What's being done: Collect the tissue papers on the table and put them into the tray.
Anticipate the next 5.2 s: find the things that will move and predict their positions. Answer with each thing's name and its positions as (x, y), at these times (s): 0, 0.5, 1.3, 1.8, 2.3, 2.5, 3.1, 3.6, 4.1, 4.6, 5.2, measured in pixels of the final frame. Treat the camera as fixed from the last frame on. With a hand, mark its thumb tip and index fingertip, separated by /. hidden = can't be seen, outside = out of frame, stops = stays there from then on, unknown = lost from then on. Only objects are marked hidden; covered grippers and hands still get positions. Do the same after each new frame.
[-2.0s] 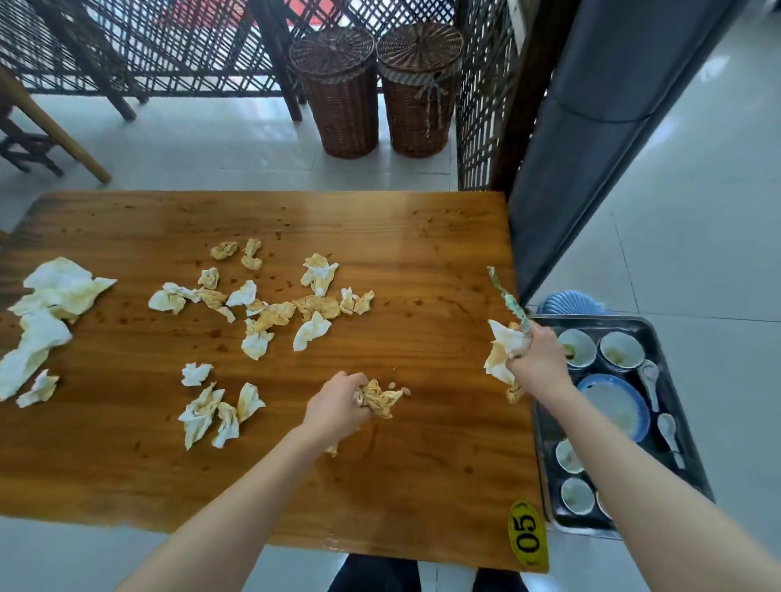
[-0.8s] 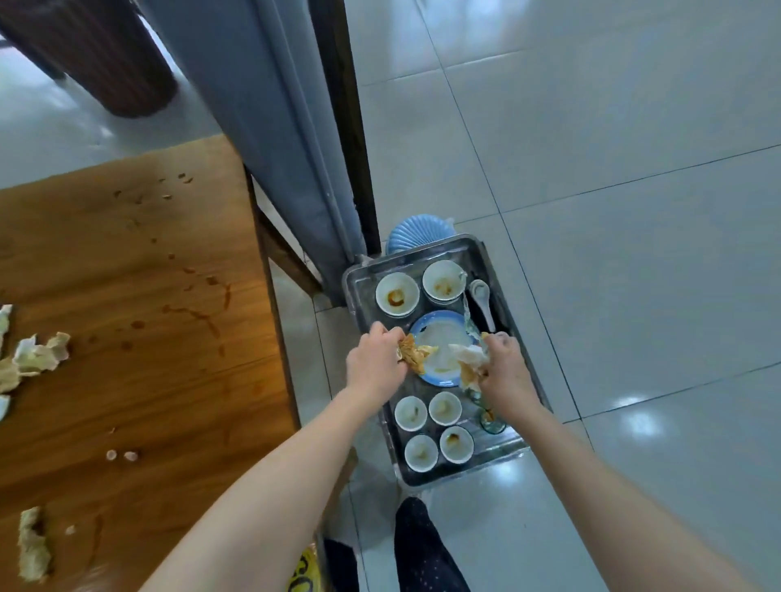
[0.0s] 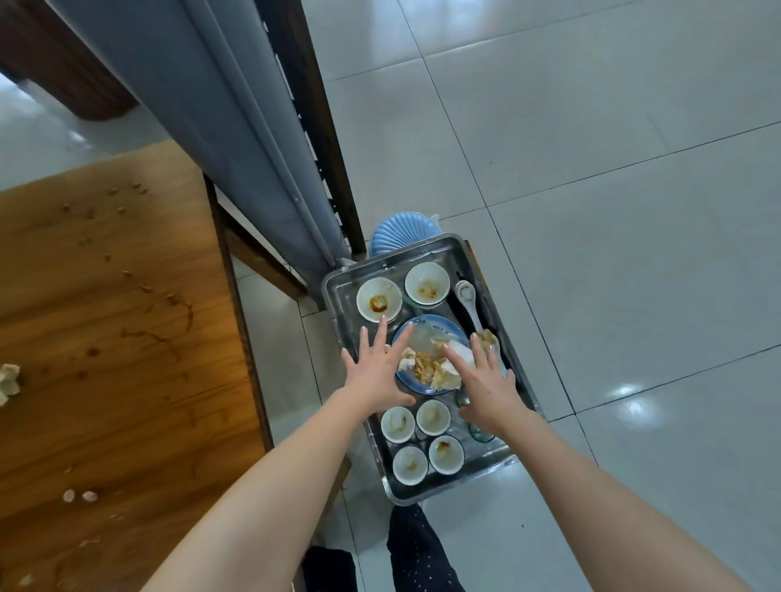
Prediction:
left hand: (414, 402)/(411, 322) (339, 397)/(337, 355) outside outside outside outside (87, 519)/(77, 471) (12, 558)/outside (2, 579)/(11, 553) outside/(3, 584) (1, 579)/(1, 547)
right hand: (467, 406)/(444, 340) (423, 390)/(407, 365) (94, 503)/(75, 491) (95, 494)/(67, 497) (97, 497)/(70, 499) (91, 497)/(68, 497) (196, 448)/(189, 455) (209, 434)/(203, 446) (144, 469)/(135, 482) (151, 482)/(139, 491) (153, 489)/(141, 499)

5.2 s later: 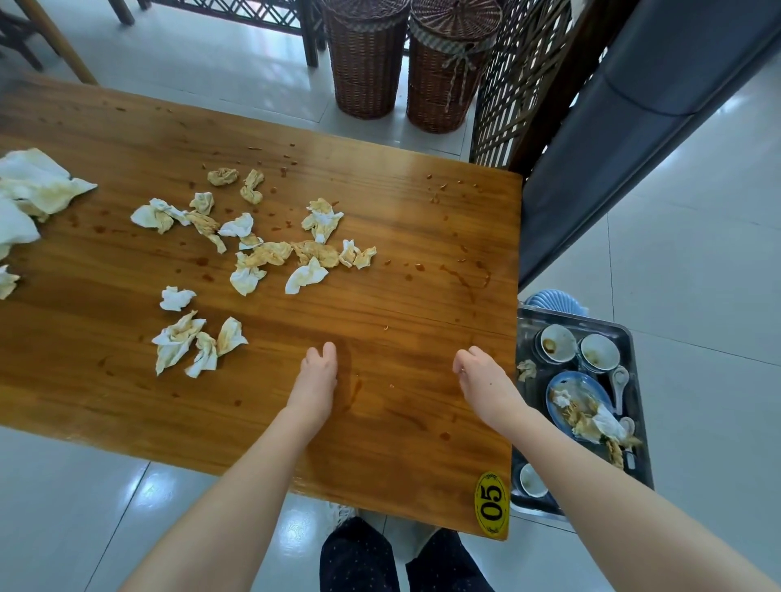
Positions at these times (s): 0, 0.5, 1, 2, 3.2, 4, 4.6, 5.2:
left hand: (325, 370)/(333, 351) (316, 365)/(320, 353) (314, 365)/(318, 353) (478, 365)/(504, 345) (630, 383)/(651, 354) (522, 343)/(534, 319) (348, 347)/(362, 317) (277, 327)/(282, 297)
right hand: (463, 369)/(454, 370) (473, 371)/(464, 372) (454, 369)/(444, 370) (557, 388)/(549, 388) (702, 424)/(690, 411) (600, 367)/(591, 356) (472, 356)/(468, 337) (396, 319)/(396, 289)

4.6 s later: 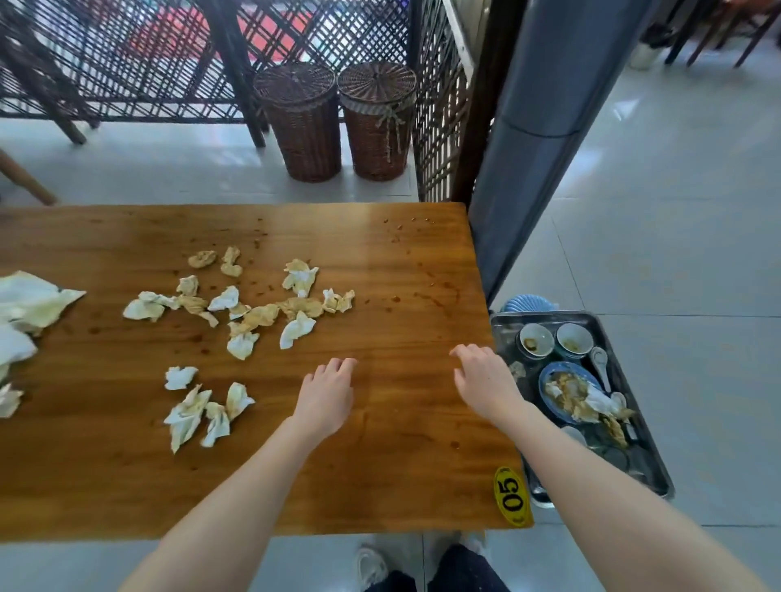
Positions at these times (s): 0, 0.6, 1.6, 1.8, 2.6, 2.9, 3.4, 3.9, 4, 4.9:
white and brown tissue bunch: (299, 320) (299, 320) (302, 326) (303, 326) (334, 316) (362, 313) (378, 327) (411, 331) (419, 335) (449, 355)
small stained tissue wad: (338, 300) (338, 300) (338, 300) (338, 300) (338, 300) (338, 300) (338, 300) (338, 300) (364, 292) (376, 307)
clump of brown and white tissues: (249, 321) (249, 321) (256, 319) (259, 322) (269, 319) (249, 322) stops
left hand: (347, 383)/(354, 353) (279, 380)/(279, 352) (240, 319)/(243, 304) (241, 320)/(243, 307) (271, 301)/(269, 283) (316, 301)/(310, 265) (294, 306)/(312, 294) (328, 290)/(357, 271) (339, 295)/(369, 275) (376, 306)/(377, 295)
right hand: (457, 363)/(450, 348) (385, 347)/(378, 321) (288, 337)/(296, 303) (290, 331)/(298, 309) (333, 309)/(326, 300) (359, 305)/(354, 294) (372, 316)/(369, 307) (407, 319)/(403, 306) (413, 322)/(412, 309) (445, 341)/(442, 332)

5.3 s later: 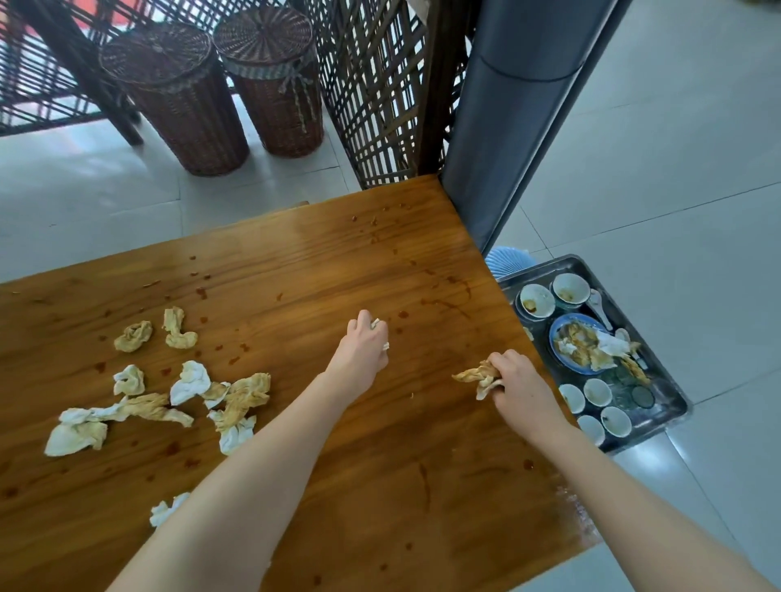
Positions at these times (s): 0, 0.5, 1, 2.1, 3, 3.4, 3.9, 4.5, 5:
white and brown tissue bunch: (481, 377) (522, 374) (598, 348) (590, 339) (590, 339) (590, 339) hidden hidden hidden
small stained tissue wad: (384, 344) (442, 352) (549, 331) hidden hidden hidden hidden hidden hidden
bunch of three stained white tissues: (246, 543) (246, 543) (246, 543) (246, 543) (246, 543) (246, 543) (246, 543) (222, 546) (230, 534)
left hand: (381, 344)/(382, 334) (451, 354)/(453, 345) (563, 329)/(565, 322) (582, 325)/(583, 296) (375, 390)/(378, 356) (229, 478)/(229, 434) outside/(134, 543) outside/(93, 563) (94, 578)/(102, 539)
right hand: (492, 380)/(483, 372) (559, 386)/(551, 371) (656, 353)/(643, 335) (652, 345)/(650, 317) (482, 358)/(465, 324) (349, 419)/(330, 374) (251, 540)/(215, 497) outside/(183, 528) (244, 561)/(211, 529)

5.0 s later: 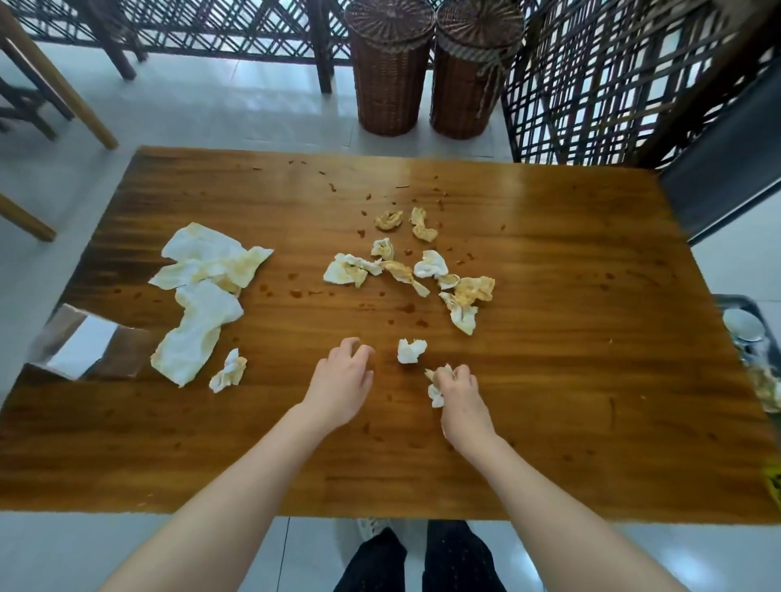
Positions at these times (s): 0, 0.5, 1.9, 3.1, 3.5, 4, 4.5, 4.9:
bunch of three stained white tissues: (437, 387) (495, 357) (558, 332) (766, 460) outside outside outside outside
clump of brown and white tissues: (464, 293) (464, 293) (459, 303) (666, 384) outside outside outside (764, 391)
left hand: (371, 363)/(373, 342) (408, 355)/(420, 331) (464, 305)/(480, 297) (697, 395)/(730, 393) outside outside outside outside
right hand: (456, 406)/(434, 374) (512, 371)/(491, 345) (570, 336)/(560, 318) outside outside outside outside outside

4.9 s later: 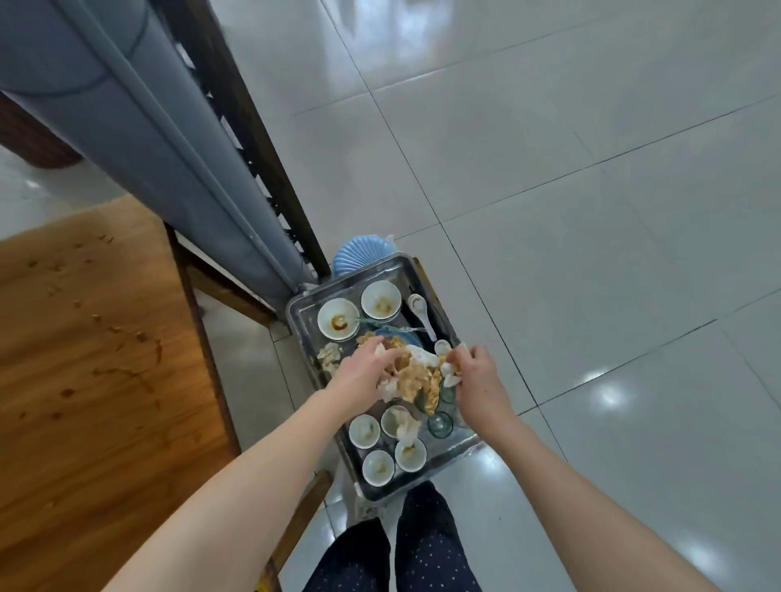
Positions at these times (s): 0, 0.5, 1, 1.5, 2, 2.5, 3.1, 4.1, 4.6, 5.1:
bunch of three stained white tissues: (450, 370) (413, 328) (387, 338) stops
left hand: (374, 390)/(402, 348) (347, 365)/(345, 321) (307, 386)/(299, 340) (203, 472)/(198, 425) outside outside (385, 579)/(364, 519) (479, 311)/(459, 285) (528, 271)/(502, 257) (508, 281)/(486, 273)
right hand: (469, 379)/(449, 363) (429, 347)/(404, 314) (402, 343)/(375, 315) (334, 417)/(300, 387) (207, 569)/(163, 537) (284, 582)/(234, 549) (556, 465)/(512, 428) (607, 232)/(568, 211) (606, 169)/(573, 163) (543, 200)/(518, 199)

